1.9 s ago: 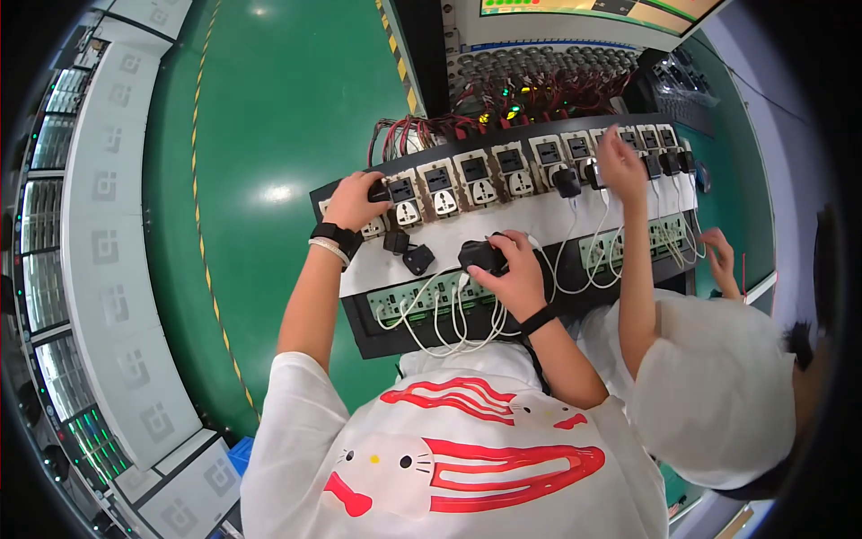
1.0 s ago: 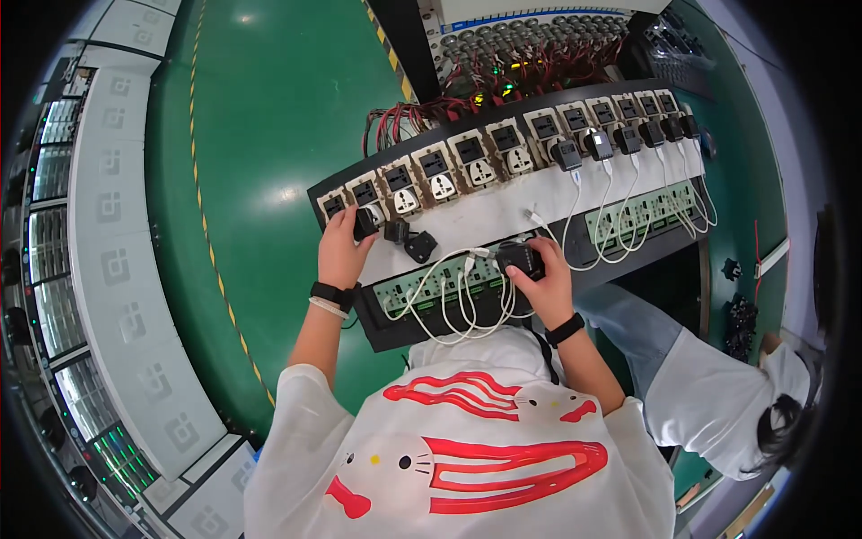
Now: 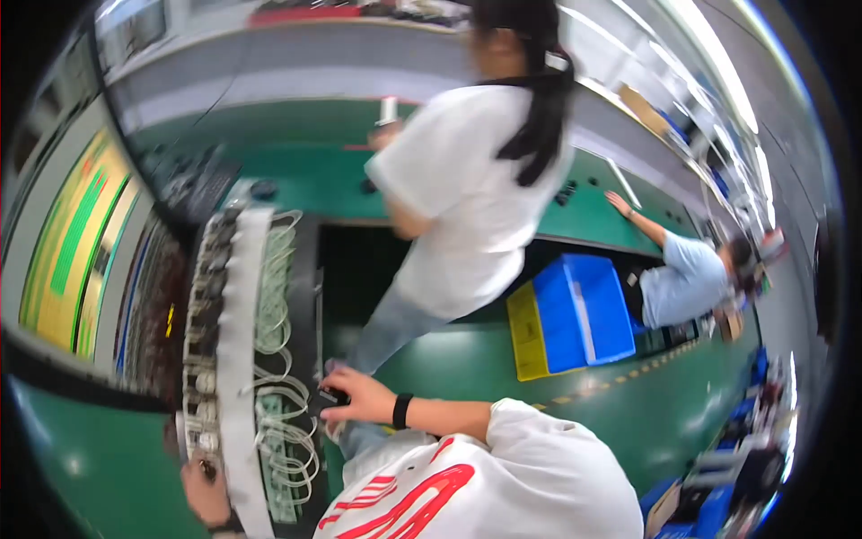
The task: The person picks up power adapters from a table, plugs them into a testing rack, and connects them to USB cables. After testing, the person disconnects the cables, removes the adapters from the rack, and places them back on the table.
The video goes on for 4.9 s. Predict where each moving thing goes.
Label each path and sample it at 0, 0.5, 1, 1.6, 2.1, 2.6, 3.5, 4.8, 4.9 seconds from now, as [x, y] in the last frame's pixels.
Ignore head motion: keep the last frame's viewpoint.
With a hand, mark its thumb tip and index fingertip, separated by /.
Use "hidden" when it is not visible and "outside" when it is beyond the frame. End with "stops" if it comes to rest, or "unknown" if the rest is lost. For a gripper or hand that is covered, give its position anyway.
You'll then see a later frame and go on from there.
bunch of black power adapters: [335, 395] [497, 366] [525, 339] [523, 266] [522, 221] [473, 193] [275, 162] [319, 151] [319, 151]
pair of black power adapters: [207, 470] [463, 387] [531, 325] [531, 245] [521, 205] [463, 185] hidden hidden hidden
left hand: [217, 483]/[199, 463] [459, 376]/[473, 371] [530, 310]/[545, 318] [528, 232]/[546, 241] [513, 197]/[534, 199] [452, 181]/[470, 171] [270, 134]/[277, 122] [354, 133]/[339, 130] [354, 135]/[341, 133]
right hand: [328, 416]/[326, 388] [538, 375]/[531, 359] [573, 332]/[572, 324] [554, 244]/[557, 248] [547, 200]/[547, 196] [499, 164]/[488, 159] [486, 144]/[486, 151] [511, 170]/[509, 172] [515, 175]/[513, 176]

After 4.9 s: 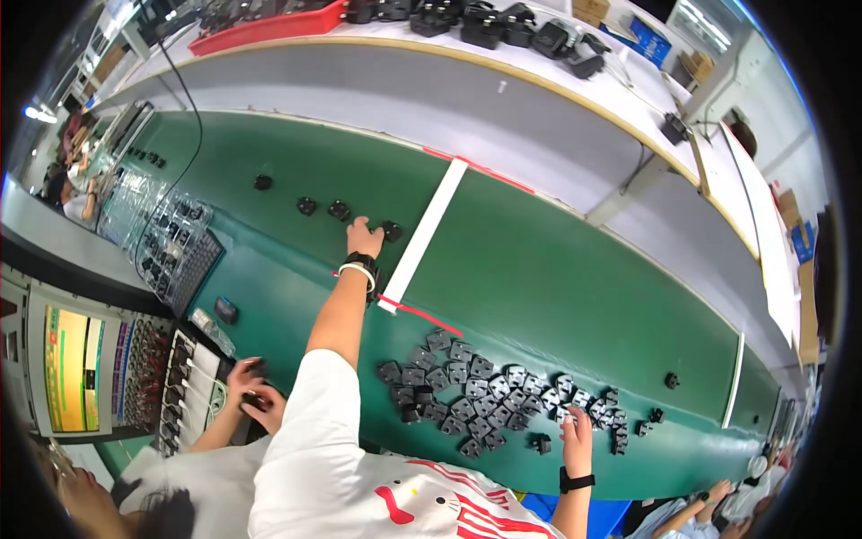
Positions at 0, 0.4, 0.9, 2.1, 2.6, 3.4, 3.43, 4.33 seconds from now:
bunch of black power adapters: [353, 216] [351, 214] [341, 216] [299, 197] [299, 197] hidden hidden hidden
black plug-in power adapter: [671, 381] [671, 381] [671, 381] [639, 362] [612, 431] outside outside outside
black power adapter: hidden hidden hidden [509, 450] [523, 464] outside outside outside
left hand: [381, 230]/[366, 218] [377, 206]/[377, 205] [403, 235]/[402, 222] [490, 455]/[490, 444] [521, 466]/[518, 448] outside outside outside
right hand: [568, 422]/[570, 413] [568, 442]/[570, 433] [559, 442]/[562, 433] [637, 376]/[653, 354] [621, 436]/[624, 418] outside outside outside/[197, 538]

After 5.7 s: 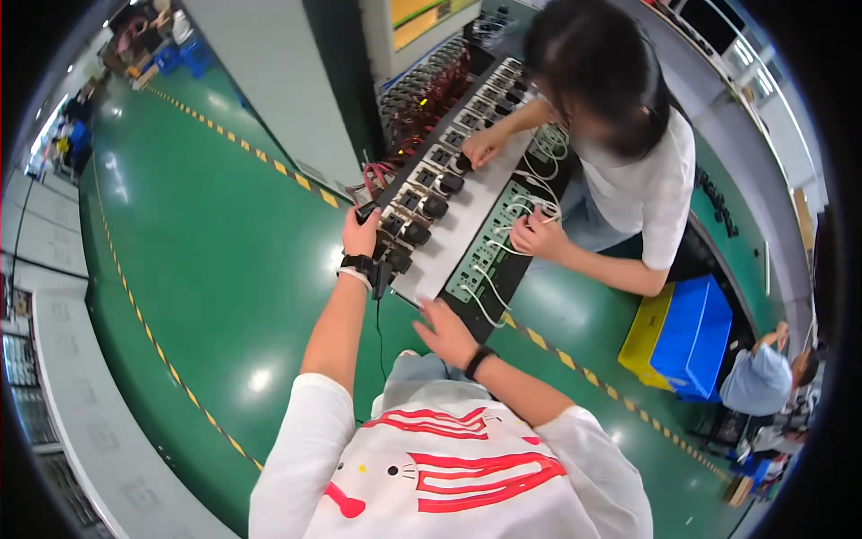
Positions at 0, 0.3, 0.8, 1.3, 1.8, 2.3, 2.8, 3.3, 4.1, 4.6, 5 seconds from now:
black power adapter: [365, 213] [382, 214] [386, 209] [389, 210] [389, 210] [389, 210] [389, 210] [389, 210] [389, 210] [389, 210] hidden
white USB cable: [482, 310] [482, 310] [521, 323] [465, 303] [465, 296] [446, 332] stops
white USB cable: [496, 288] [496, 288] [496, 288] [496, 288] [496, 288] [496, 288] [510, 291] [495, 308] [468, 287] [448, 302] [448, 302]
white USB cable: hidden hidden [509, 255] [509, 255] [509, 255] [509, 255] [509, 255] [509, 255] [509, 255] [509, 254] [527, 279]
left hand: [376, 210]/[362, 209] [389, 216]/[375, 206] [384, 221]/[377, 204] [398, 260]/[387, 250] [392, 265]/[380, 257] [386, 267]/[375, 258] [379, 266]/[368, 255] [407, 234]/[402, 222] stops
right hand: [418, 326]/[420, 299] [486, 320]/[469, 318] [580, 325]/[573, 326] [423, 279]/[420, 287] [414, 272]/[412, 281] [474, 281]/[457, 279] [551, 299]/[545, 299] [494, 271]/[488, 262] [419, 247]/[419, 253] [526, 264]/[516, 261] [579, 284]/[574, 279]

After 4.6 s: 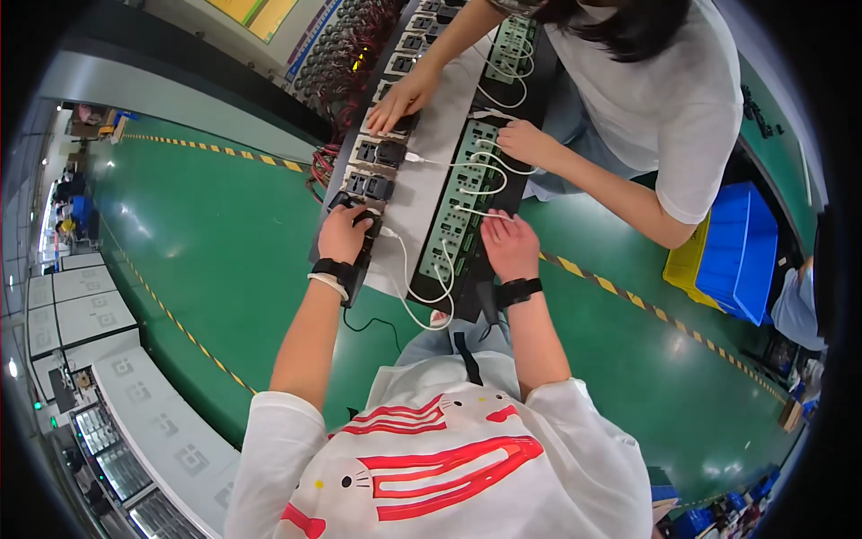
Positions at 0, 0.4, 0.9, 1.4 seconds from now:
white USB cable: [485, 214] [526, 229] [446, 217] [432, 214]
left hand: [368, 222]/[363, 209] [368, 220]/[364, 208] [380, 184]/[367, 176] [380, 188]/[369, 179]
right hand: [516, 217]/[503, 215] [593, 220]/[586, 216] [408, 197]/[407, 205] [399, 195]/[403, 204]

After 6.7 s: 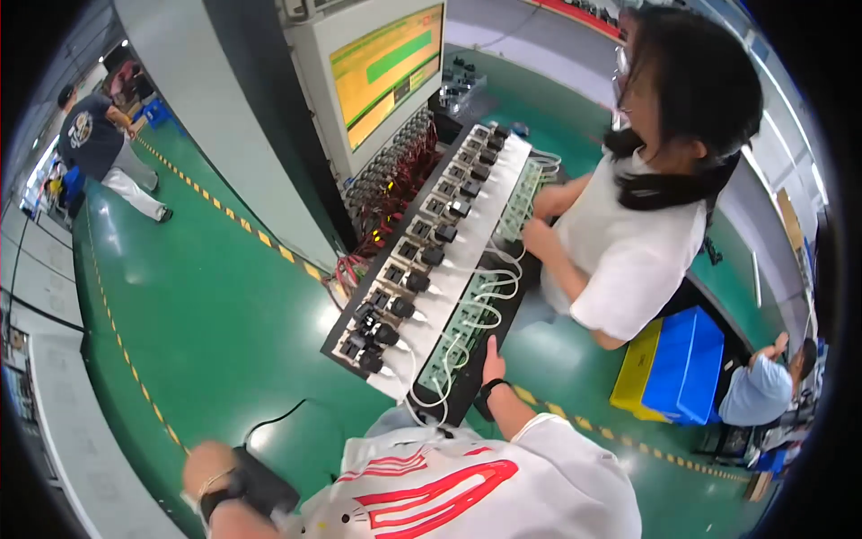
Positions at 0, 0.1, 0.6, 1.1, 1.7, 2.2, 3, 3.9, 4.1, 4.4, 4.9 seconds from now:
black power adapter: [366, 318] [366, 318] [363, 327] [371, 320] [492, 372] [598, 409] [495, 308] [457, 295] [478, 292] [483, 188] [475, 191]
black power adapter: hidden hidden hidden hidden hidden hidden [541, 279] [461, 208] stops
left hand: outside [309, 488]/[283, 491] [351, 349]/[356, 314] [362, 346]/[373, 322] [403, 353]/[395, 339] [579, 436]/[592, 424] [499, 311]/[491, 295] [447, 306]/[452, 297] [472, 294]/[462, 293] [479, 296]/[470, 290] [471, 314]/[474, 307]
right hand: [491, 336]/[497, 348] [495, 336]/[503, 349] [501, 341]/[510, 353] [477, 395]/[477, 406] [530, 368]/[519, 367] [596, 402]/[577, 392] [546, 283]/[533, 272] [466, 224]/[458, 195] [487, 302]/[464, 282] [485, 188]/[482, 175] [475, 194]/[471, 178]

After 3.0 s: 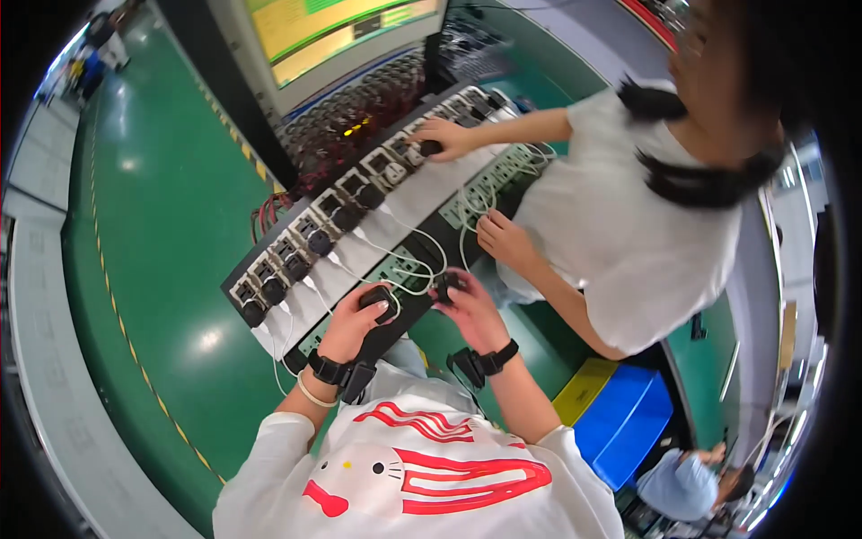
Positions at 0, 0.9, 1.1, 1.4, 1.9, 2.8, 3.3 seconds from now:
black power adapter: [377, 302] [341, 274] [367, 276] [438, 155] [429, 157] [414, 153] [415, 159]
black power adapter: [447, 286] [393, 173] stops
left hand: [382, 306]/[384, 284] [329, 282]/[342, 272] [362, 277]/[361, 270] [368, 281]/[370, 269] [361, 297]/[372, 289] [423, 372]/[425, 366] [423, 327]/[424, 312]
right hand: [452, 293]/[447, 273] [396, 192]/[397, 157] [375, 291]/[355, 261] [436, 157]/[440, 141] [427, 160]/[427, 141] [413, 156]/[412, 138] [419, 164]/[419, 145]

